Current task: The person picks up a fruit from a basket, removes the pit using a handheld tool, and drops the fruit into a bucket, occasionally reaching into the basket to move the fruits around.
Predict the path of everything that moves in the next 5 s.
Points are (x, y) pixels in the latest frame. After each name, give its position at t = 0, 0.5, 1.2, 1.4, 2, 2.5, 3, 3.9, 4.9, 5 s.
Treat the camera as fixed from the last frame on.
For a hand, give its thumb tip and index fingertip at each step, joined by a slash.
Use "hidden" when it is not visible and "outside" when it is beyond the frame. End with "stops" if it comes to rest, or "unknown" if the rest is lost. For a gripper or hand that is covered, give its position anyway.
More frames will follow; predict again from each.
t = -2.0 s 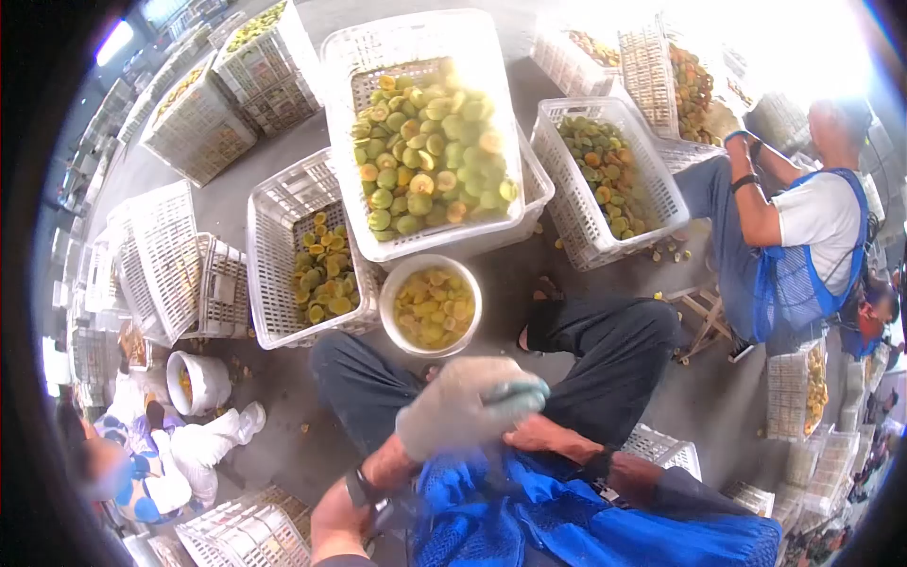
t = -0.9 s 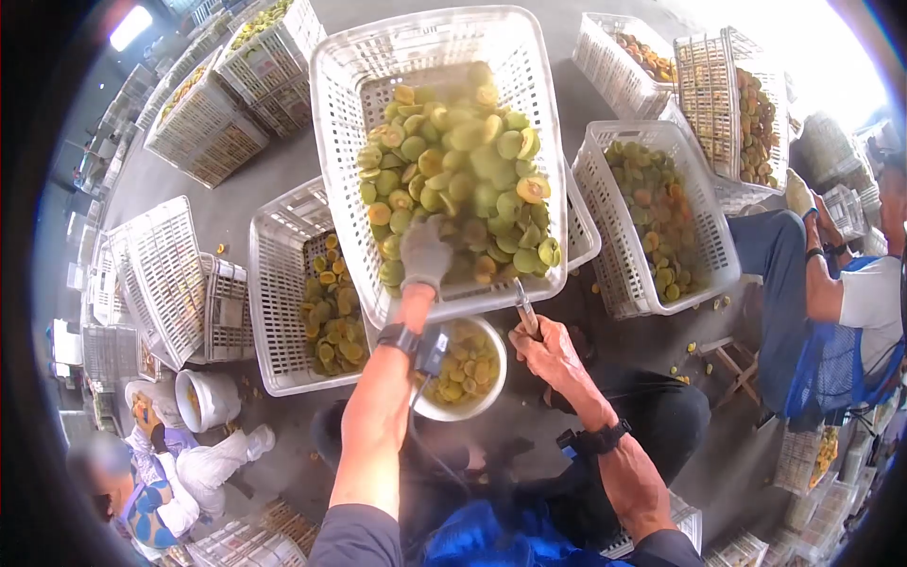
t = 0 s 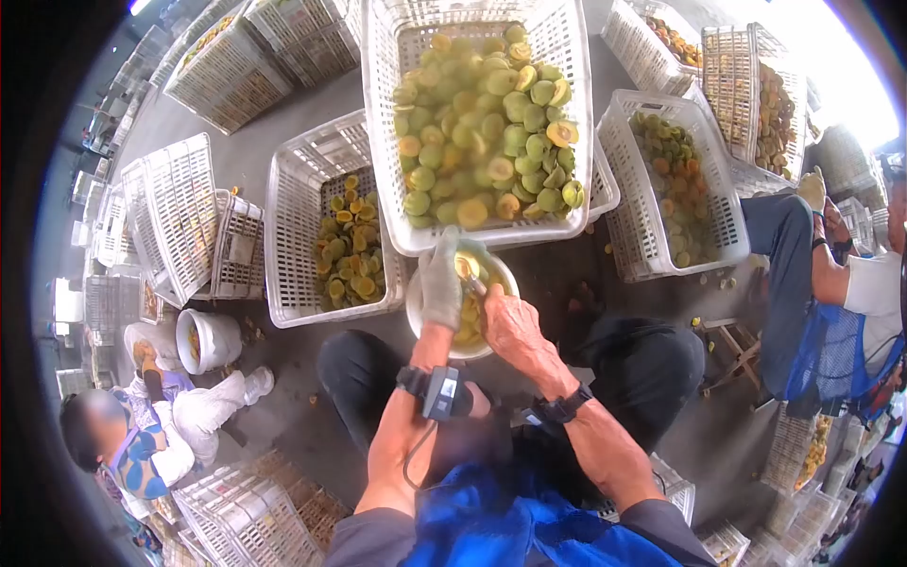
metal pitting tool: (479, 286) (474, 302) (461, 330) (472, 327) (502, 305) (515, 260) (476, 290) (479, 314) (487, 278) (483, 290)
green fruit half: (465, 266) (463, 280) (460, 299) (435, 286) hidden hidden hidden hidden hidden hidden
green fruit half: hidden hidden hidden hidden hidden (466, 229) (457, 272) hidden hidden hidden
left hand: (439, 230)/(462, 244) (456, 245)/(470, 267) (467, 257)/(479, 287) (422, 244)/(444, 267) (473, 209)/(466, 194) (469, 217)/(470, 213) (429, 242)/(453, 251) (433, 218)/(436, 202) (442, 275)/(457, 271) (439, 272)/(456, 272)
right hand: (490, 308)/(497, 306) (476, 324)/(486, 325) (452, 357)/(462, 362) (466, 356)/(469, 360) (496, 328)/(500, 334) (510, 286)/(509, 277) (489, 315)/(493, 306) (484, 335)/(491, 339) (473, 305)/(475, 308) (481, 311)/(491, 308)

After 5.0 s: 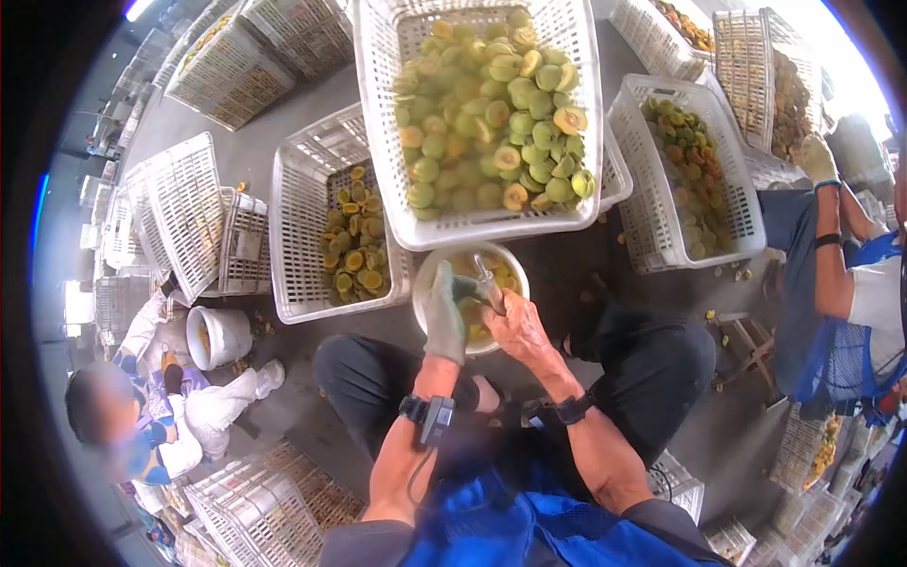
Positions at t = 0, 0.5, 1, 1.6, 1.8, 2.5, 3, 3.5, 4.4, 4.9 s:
metal pitting tool: (489, 285) (485, 317) (471, 327) (469, 321) (464, 331) (485, 316) (497, 304) (524, 271) (489, 299) (482, 309)
green fruit half: (472, 306) (468, 302) (463, 306) (460, 297) (471, 310) (391, 279) hidden hidden hidden hidden
green fruit half: hidden hidden hidden hidden hidden hidden hidden (458, 197) (476, 280) (473, 287)
left hand: (443, 267)/(461, 266) (437, 267)/(459, 274) (442, 262)/(461, 278) (452, 252)/(470, 276) (475, 271)/(479, 299) (367, 239)/(393, 248) (452, 188)/(447, 180) (454, 194)/(452, 180) (441, 250)/(470, 259) (448, 259)/(466, 261)
right hand: (487, 308)/(497, 303) (503, 337)/(507, 334) (473, 350)/(482, 353) (462, 344)/(480, 352) (457, 356)/(473, 364) (477, 343)/(480, 352) (489, 329)/(497, 339) (511, 293)/(506, 303) (504, 324)/(508, 320) (487, 334)/(494, 329)

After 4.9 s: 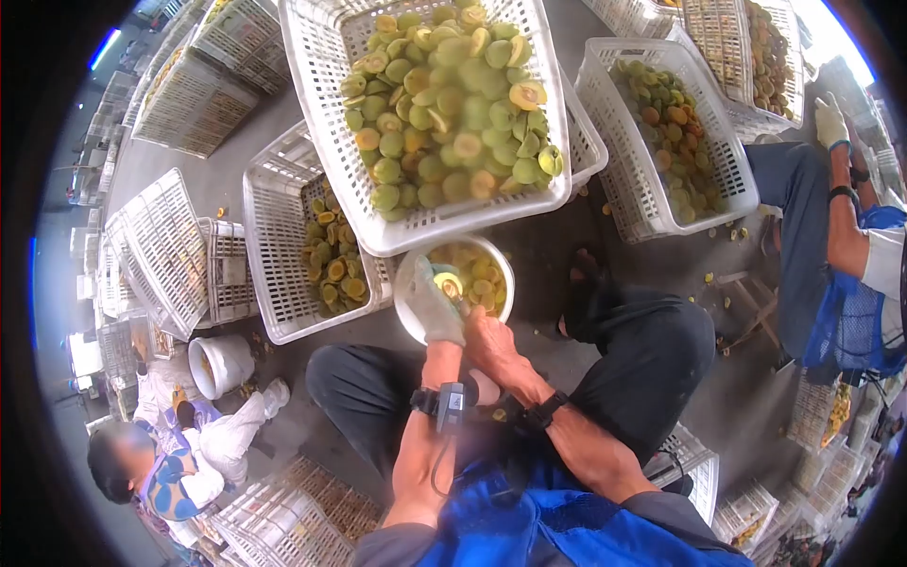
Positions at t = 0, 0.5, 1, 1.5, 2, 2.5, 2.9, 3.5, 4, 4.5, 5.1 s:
metal pitting tool: (462, 306) (443, 328) (463, 298) (474, 300) (510, 227) (487, 260) (479, 307) (460, 313) (462, 312) (467, 317) (479, 307)
green fruit half: hidden hidden hidden hidden (459, 177) (460, 282) (462, 289) (449, 293) (447, 292) (387, 292) hidden
left hand: (417, 262)/(437, 260) (425, 261)/(439, 286) (387, 207)/(377, 200) (444, 99)/(423, 85) (453, 193)/(452, 166) (432, 243)/(457, 250) (423, 254)/(445, 259) (424, 252)/(439, 260) (414, 254)/(434, 268) (376, 245)/(388, 266) (455, 129)/(439, 109)
right hand: (471, 331)/(477, 325) (439, 355)/(452, 360) (461, 324)/(478, 335) (475, 321)/(487, 324) (492, 244)/(489, 258) (475, 285)/(478, 283) (493, 324)/(499, 320) (472, 337)/(471, 329) (475, 332)/(478, 328) (465, 351)/(477, 354) (475, 323)/(480, 320)

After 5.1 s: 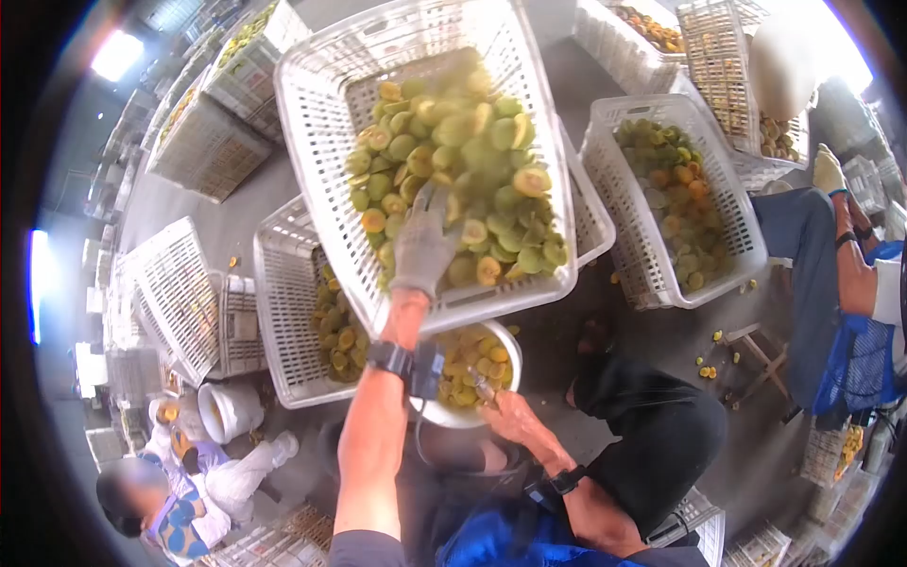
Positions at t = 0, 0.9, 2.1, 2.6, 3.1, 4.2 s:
metal pitting tool: (485, 391) (498, 340) (460, 400) (473, 386) (481, 385) (498, 341)
green fruit half: hidden (459, 364) (423, 370) hidden hidden hidden
left hand: (459, 220)/(442, 197) (457, 357)/(458, 351) (406, 334)/(428, 350) (375, 308)/(368, 299) (462, 275)/(450, 254) (440, 296)/(462, 294)
right hand: (480, 407)/(485, 403) (479, 369)/(477, 363) (459, 428)/(469, 429) (470, 411)/(479, 411) (485, 407)/(492, 402) (503, 372)/(512, 363)

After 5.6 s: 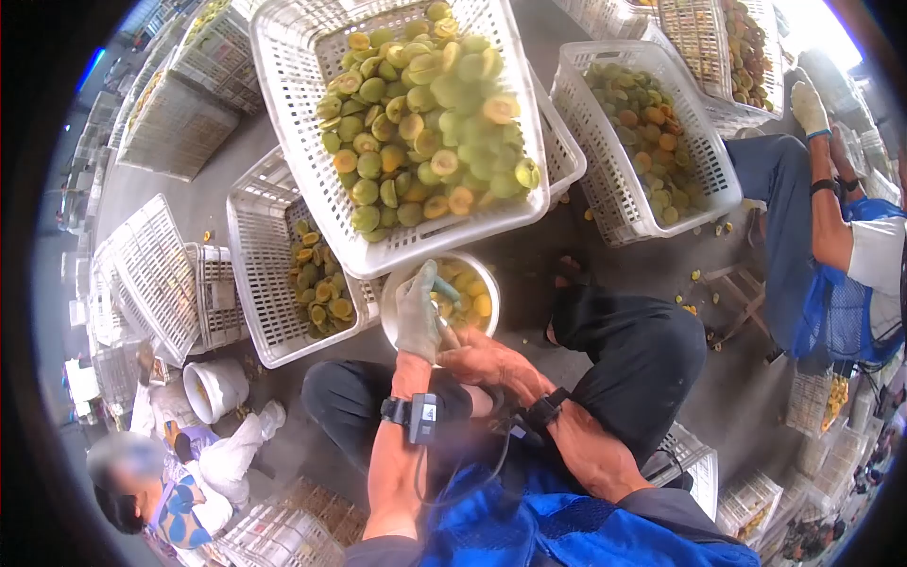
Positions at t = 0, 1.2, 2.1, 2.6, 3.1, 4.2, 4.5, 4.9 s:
metal pitting tool: (446, 333) (451, 306) (464, 312) (481, 302) (477, 304) (498, 310) (465, 324) (451, 345)
green fruit half: (435, 305) (339, 303) hidden hidden hidden hidden hidden hidden
green fruit half: hidden hidden hidden hidden hidden (455, 335) (440, 334) (436, 338)
left hand: (430, 263)/(445, 287) (301, 270)/(337, 283) (272, 249)/(277, 246) (476, 115)/(449, 96) (474, 113)/(460, 107) (431, 314)/(453, 303) (402, 304)/(429, 298) (405, 303)/(434, 314)
right hand: (440, 360)/(448, 361) (451, 328)/(464, 328) (473, 326)/(484, 331) (486, 320)/(496, 322) (487, 324)/(494, 322) (484, 351)/(482, 362) (479, 353)/(492, 348) (466, 371)/(473, 362)

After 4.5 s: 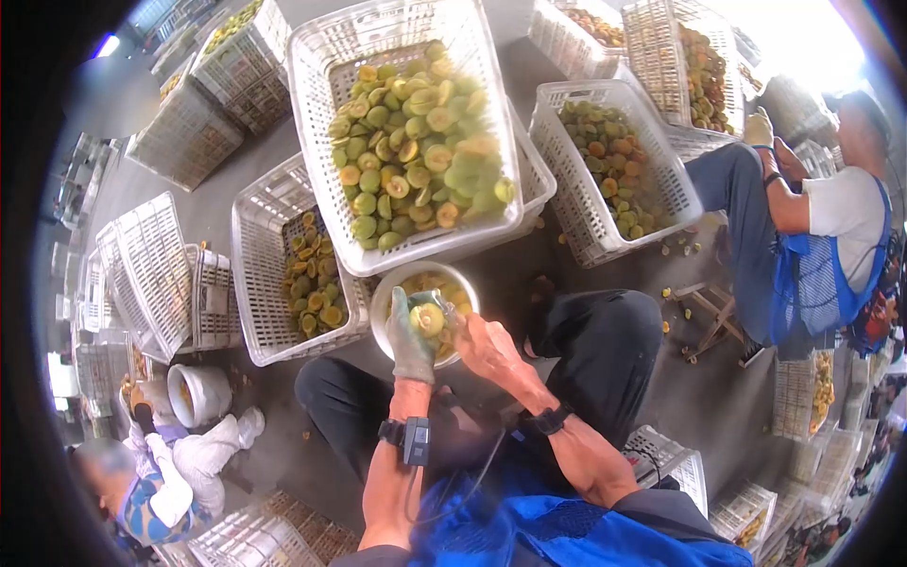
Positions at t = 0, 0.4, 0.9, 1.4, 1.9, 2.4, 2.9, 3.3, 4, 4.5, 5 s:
metal pitting tool: (449, 310) (436, 337) (446, 302) (449, 331) (436, 333) (416, 336) (439, 335) (443, 323) (460, 321) (468, 308) (478, 292)
green fruit half: (427, 319) (422, 325) (427, 312) (430, 318) (424, 313) (415, 314) (366, 301) hidden hidden hidden hidden
left hand: (395, 290)/(418, 287) (397, 292)/(421, 305) (409, 291)/(415, 279) (409, 293)/(432, 298) (403, 288)/(427, 297) (407, 281)/(423, 298) (349, 272)/(368, 284) (345, 239)/(343, 237) (435, 314)/(443, 305) (415, 319)/(414, 306) (423, 238)/(418, 234)
right hand: (461, 336)/(473, 334) (448, 361)/(455, 353) (447, 328)/(447, 321) (462, 346)/(471, 345) (435, 352)/(438, 353) (417, 365)/(418, 369) (437, 356)/(437, 366) (441, 347)/(452, 356) (452, 340)/(459, 341) (457, 327)/(464, 335) (468, 316)/(463, 319)

